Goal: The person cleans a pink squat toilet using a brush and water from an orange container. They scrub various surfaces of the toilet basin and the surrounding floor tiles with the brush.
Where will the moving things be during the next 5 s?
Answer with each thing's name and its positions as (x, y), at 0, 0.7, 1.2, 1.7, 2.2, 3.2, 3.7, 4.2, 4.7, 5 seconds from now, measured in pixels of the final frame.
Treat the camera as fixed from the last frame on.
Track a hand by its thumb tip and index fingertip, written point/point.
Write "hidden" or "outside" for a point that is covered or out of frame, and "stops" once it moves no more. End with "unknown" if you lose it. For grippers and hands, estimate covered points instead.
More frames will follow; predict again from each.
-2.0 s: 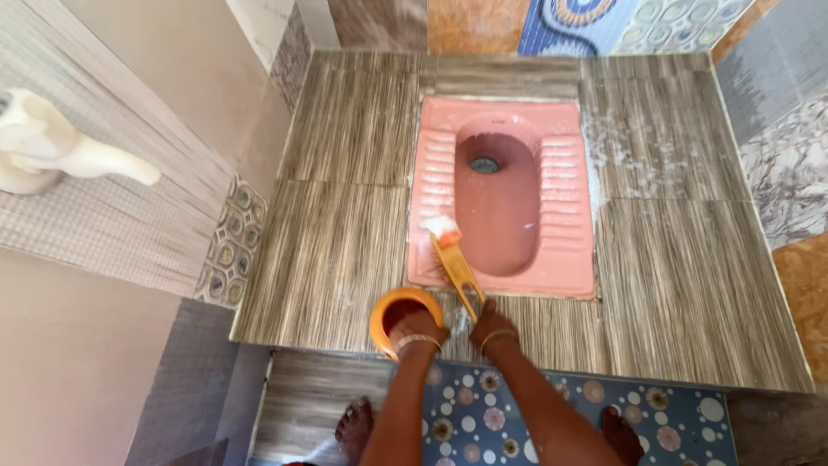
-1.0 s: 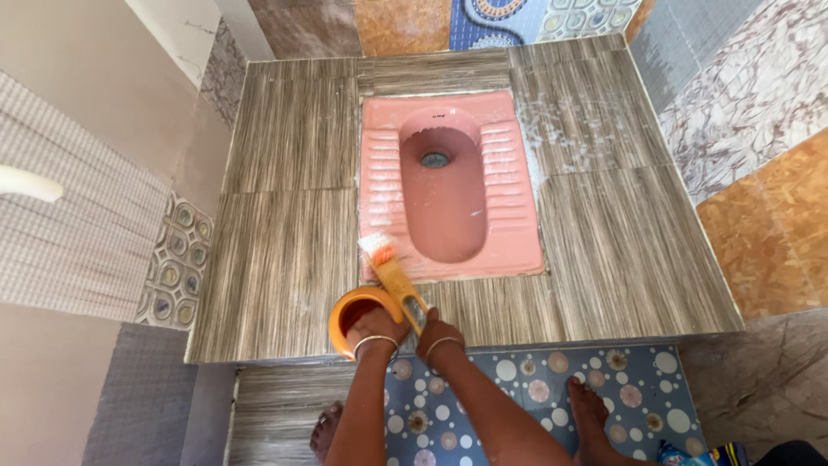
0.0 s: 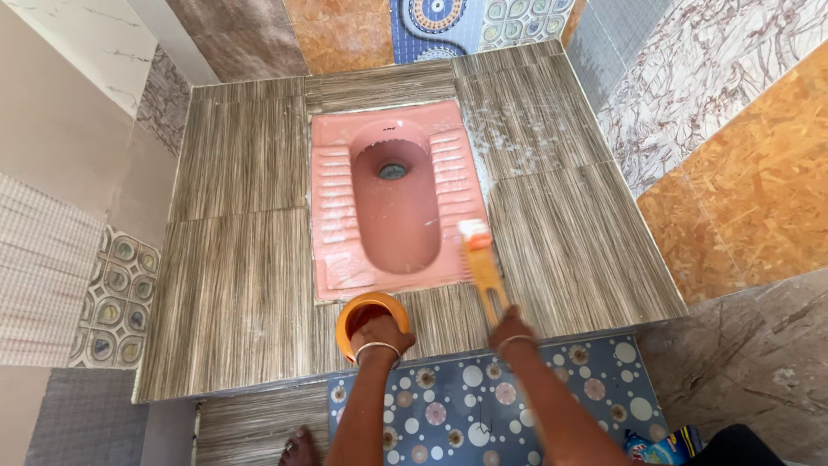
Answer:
orange water container: (371, 324) (373, 325) (368, 325) (369, 321) (453, 290) (495, 263) (457, 258) stops
long-handled yellow scrub brush: (486, 281) (490, 236) (520, 213) (535, 221) (522, 229) (555, 214) (579, 212) (596, 204) (617, 199) (496, 207)
left hand: (410, 338)/(393, 337) (411, 343)/(392, 343) (409, 343)/(390, 346) (408, 340)/(390, 339) (477, 322)/(462, 296) (504, 297)/(506, 275) (477, 292)/(464, 272) stops
right hand: (497, 336)/(513, 313) (521, 273)/(528, 258) (534, 258)/(546, 242) (550, 266)/(563, 249) (554, 262)/(563, 248) (550, 246)/(574, 244) (572, 244)/(597, 243) (578, 233)/(596, 245) (555, 223)/(572, 229) (504, 229)/(523, 227)

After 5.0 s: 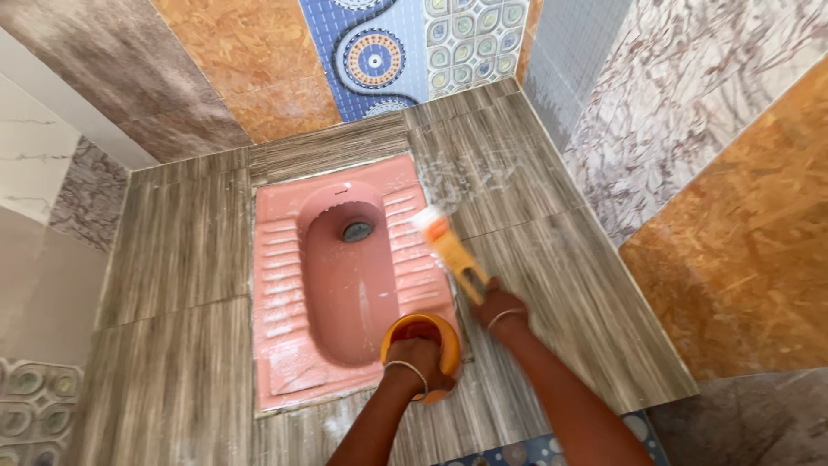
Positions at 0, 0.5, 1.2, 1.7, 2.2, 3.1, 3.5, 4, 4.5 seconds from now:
long-handled yellow scrub brush: (463, 265) (459, 266) (521, 267) (498, 281) (496, 295) (556, 239) (546, 212) (520, 203) (492, 201)
right hand: (474, 290)/(497, 283) (481, 293)/(502, 284) (531, 298)/(553, 293) (525, 310)/(544, 302) (528, 327)/(552, 307) (540, 284)/(565, 286) (533, 244)/(559, 241) (505, 231)/(527, 229) (493, 228)/(511, 231)

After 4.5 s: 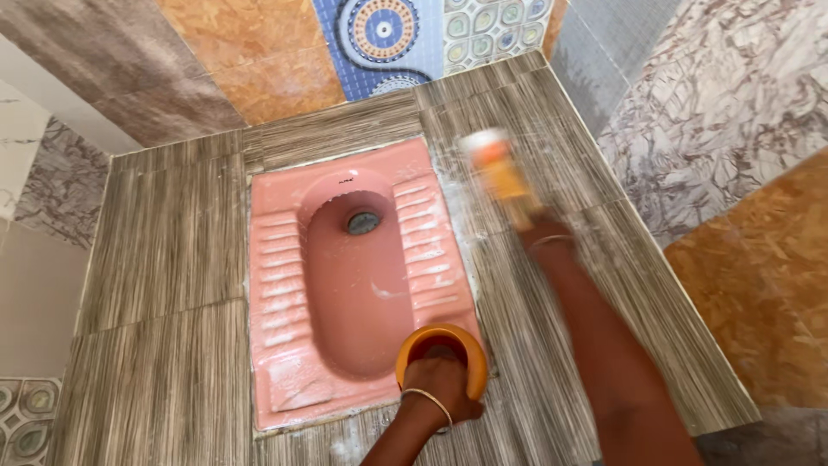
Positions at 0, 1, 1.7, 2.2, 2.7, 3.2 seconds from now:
orange water container: (441, 362) (274, 416) outside stops
long-handled yellow scrub brush: (512, 194) (484, 287) (426, 318) (333, 418) (316, 421) (280, 400)
left hand: (478, 412)/(458, 393) (320, 427)/(303, 428) (249, 465)/outside stops
right hand: (514, 225)/(532, 228) (482, 329)/(510, 308) (419, 361)/(437, 338) outside/(358, 437) (326, 465)/(341, 412) (307, 423)/(309, 391)

